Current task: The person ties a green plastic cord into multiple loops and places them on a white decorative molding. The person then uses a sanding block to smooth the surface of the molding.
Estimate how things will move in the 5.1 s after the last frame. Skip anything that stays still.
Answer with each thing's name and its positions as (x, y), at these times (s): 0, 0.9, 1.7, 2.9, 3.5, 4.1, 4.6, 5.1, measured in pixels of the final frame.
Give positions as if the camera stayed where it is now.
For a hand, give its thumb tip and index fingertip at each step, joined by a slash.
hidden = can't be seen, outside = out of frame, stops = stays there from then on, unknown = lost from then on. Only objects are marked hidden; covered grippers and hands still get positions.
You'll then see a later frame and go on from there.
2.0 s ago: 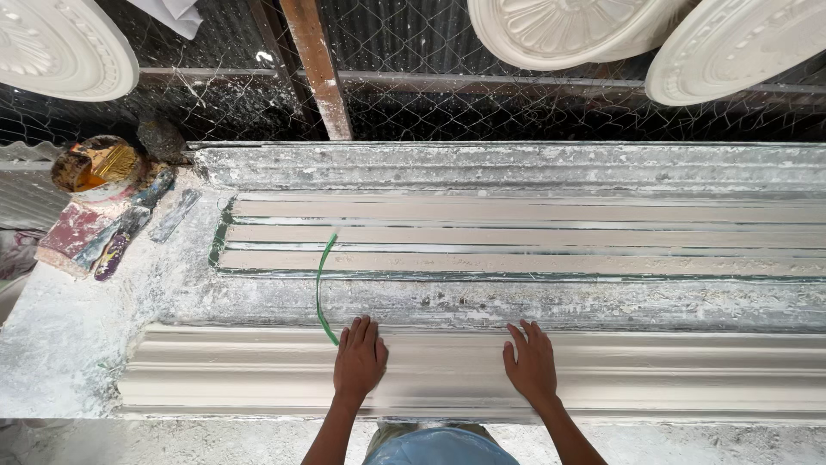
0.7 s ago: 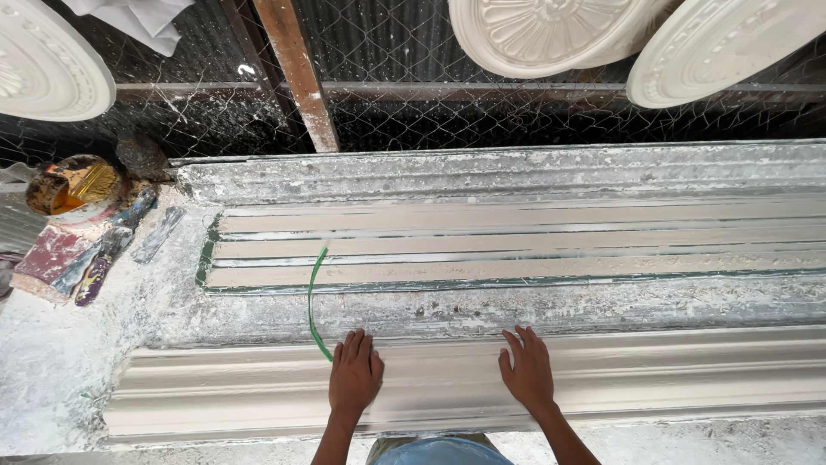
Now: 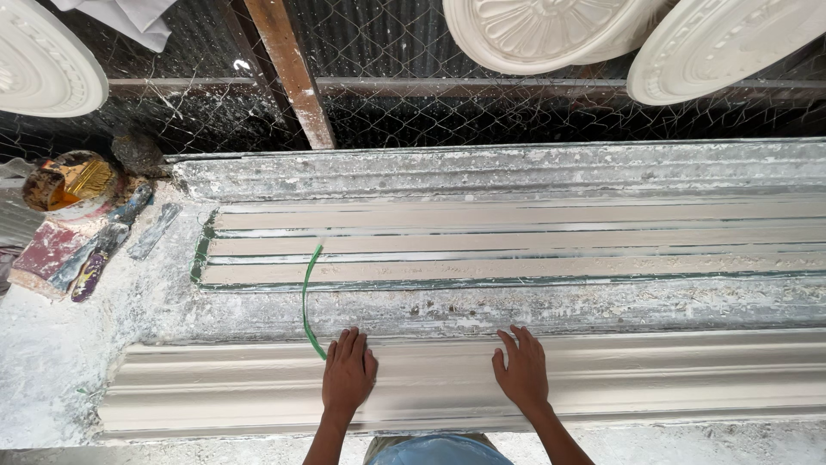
green plastic cord: (305, 302) (305, 302) (310, 301) (373, 338) (364, 354) (377, 367) (380, 369) (389, 372)
left hand: (368, 352)/(361, 336) (361, 353)/(355, 337) (352, 333)/(343, 318) (384, 353)/(380, 345) (385, 330)/(385, 321) (391, 337)/(393, 336) (392, 334)/(391, 330) (399, 339)/(391, 340)
right hand: (498, 350)/(502, 331) (492, 353)/(496, 334) (510, 353)/(511, 334) (406, 318)/(406, 318) (398, 334)/(397, 336) (403, 332)/(399, 335) (403, 336)/(400, 334) (400, 341)/(402, 340)

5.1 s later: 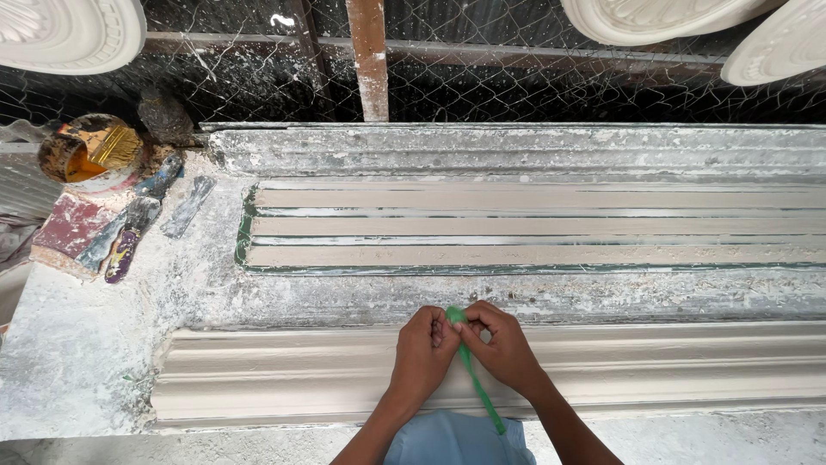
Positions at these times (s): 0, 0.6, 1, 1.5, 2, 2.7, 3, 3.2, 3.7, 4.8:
green plastic cord: (470, 367) (654, 300) (498, 331) (466, 359) (468, 357) (468, 360) (460, 341) (587, 293) (541, 315) (479, 346)
green plastic cord strand: hidden (364, 311) (390, 305) (380, 294) stops
green plastic cord strand: hidden hidden hidden hidden hidden hidden (444, 317) (381, 295) (362, 299) (362, 299)
left hand: (455, 326)/(446, 327) (350, 290)/(346, 293) (378, 268)/(359, 252) (459, 322)/(458, 303) (458, 319)/(457, 316) (458, 323)/(450, 315) (436, 313)/(435, 314) (369, 284)/(369, 286) (335, 268)/(310, 258) (477, 317)/(469, 310)
right hand: (457, 328)/(457, 327) (714, 283)/(707, 284) (508, 307)/(502, 308) (471, 320)/(466, 319) (466, 327)/(463, 321) (462, 326)/(460, 318) (492, 309)/(485, 310) (623, 287)/(621, 290) (567, 299)/(559, 291) (479, 319)/(477, 315)

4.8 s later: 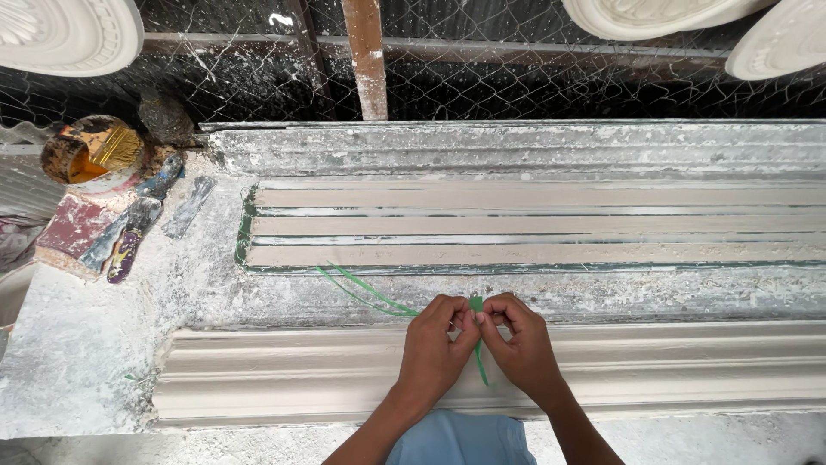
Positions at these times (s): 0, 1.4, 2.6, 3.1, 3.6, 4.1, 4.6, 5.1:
green plastic cord: (479, 346) (417, 268) stops
green plastic cord strand: hidden (377, 346) (592, 324) (610, 315) (591, 377) (590, 323) (592, 302) (570, 291)
left hand: (476, 317)/(468, 310) (390, 353)/(394, 342) (586, 338)/(580, 330) (602, 334)/(586, 315) (567, 356)/(583, 341) (550, 320)/(552, 320) (557, 330)/(558, 326) (577, 346)/(588, 331)
right hand: (479, 318)/(477, 314) (431, 267)/(435, 236) (608, 334)/(579, 330) (611, 322)/(586, 323) (564, 355)/(560, 363) (565, 331)/(546, 317) (562, 318)/(542, 310) (558, 320)/(544, 319)

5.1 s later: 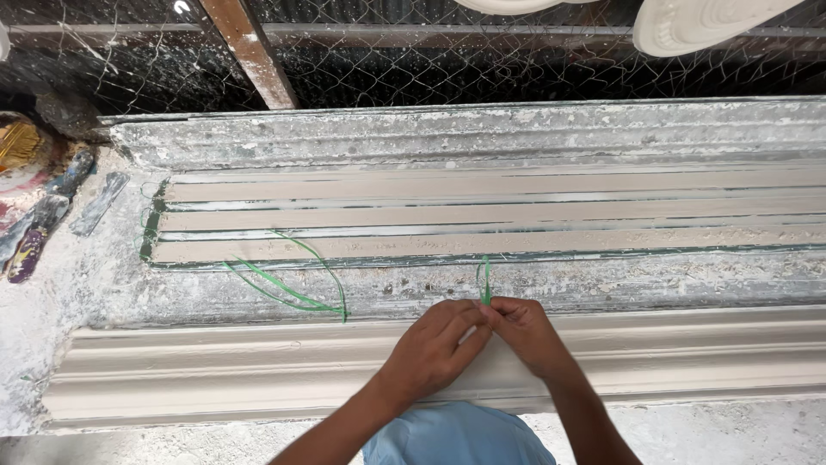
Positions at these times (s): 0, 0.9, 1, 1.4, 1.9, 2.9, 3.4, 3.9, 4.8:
green plastic cord strand: (485, 283) (493, 318) (489, 328) (497, 333) (497, 335) (479, 316) (459, 336) (488, 317) (478, 312)
left hand: (477, 340)/(485, 325) (485, 320)/(486, 324) (481, 317)/(483, 324) (486, 329)/(485, 325) (490, 347)/(489, 331) (476, 328)/(480, 323) (487, 323)/(484, 322) (493, 330)/(492, 312) (455, 302)/(451, 295)
right hand: (483, 313)/(470, 312) (495, 315)/(497, 315) (495, 319)/(497, 316) (500, 336)/(512, 324) (495, 336)/(505, 330) (483, 331)/(486, 322) (494, 319)/(493, 316) (516, 310)/(513, 306) (481, 318)/(475, 319)

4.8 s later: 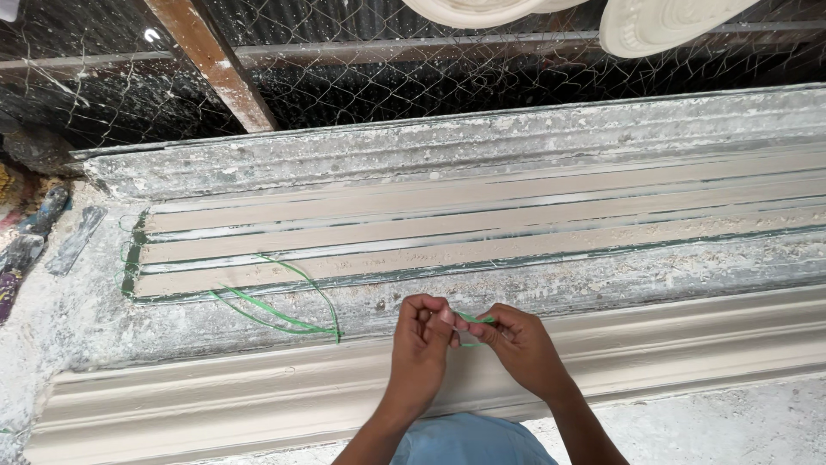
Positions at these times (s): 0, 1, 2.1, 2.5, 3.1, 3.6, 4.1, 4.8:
green plastic cord strand: (474, 322) (470, 324) (487, 347) (453, 348) (441, 352) (381, 336) (404, 250) (360, 246)
left hand: (450, 314)/(446, 307) (450, 325)/(460, 318) (479, 374)/(492, 380) (449, 313)/(438, 316) (454, 375)/(451, 381) (391, 330)/(384, 317) (392, 275)/(402, 279) (377, 326)/(378, 310)
right hand: (477, 327)/(472, 328) (494, 325)/(484, 322) (507, 321)/(506, 320) (477, 361)/(484, 358) (477, 327)/(477, 326) (431, 349)/(435, 349) (484, 323)/(478, 315) (454, 337)/(446, 333)

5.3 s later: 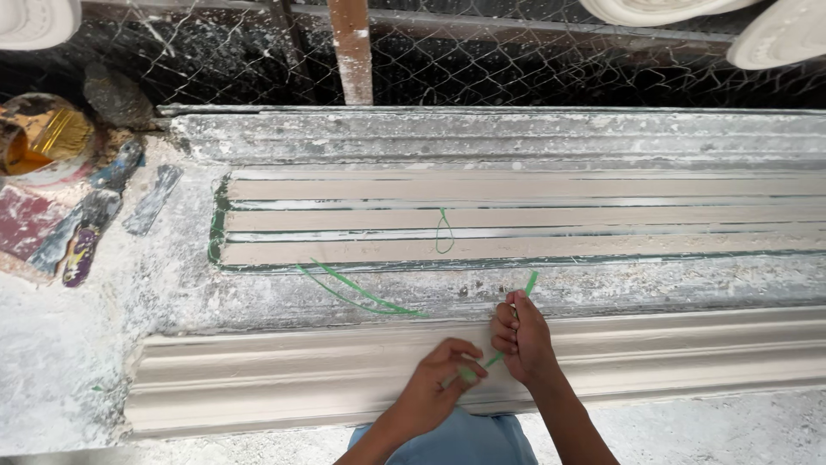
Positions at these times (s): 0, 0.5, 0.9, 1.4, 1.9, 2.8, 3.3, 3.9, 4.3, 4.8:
green plastic cord: (497, 355) (488, 371) (481, 361) (466, 330) (480, 344) (481, 292) (445, 335) (474, 341) (467, 350) (485, 353)
left hand: (476, 377)/(482, 377) (472, 345)/(482, 351) (475, 343)/(484, 349) (458, 341)/(468, 313) (434, 334)/(440, 329) (466, 343)/(463, 331) (472, 375)/(472, 386) (463, 345)/(467, 349) (456, 330)/(461, 336) (474, 342)/(474, 343)
right hand: (519, 294)/(508, 305) (513, 307)/(497, 319) (492, 316)/(469, 320) (473, 329)/(463, 335) (501, 318)/(481, 307) (471, 318)/(460, 310) (467, 376)/(462, 379) (470, 343)/(475, 344) (470, 345)/(464, 336) (483, 348)/(490, 342)

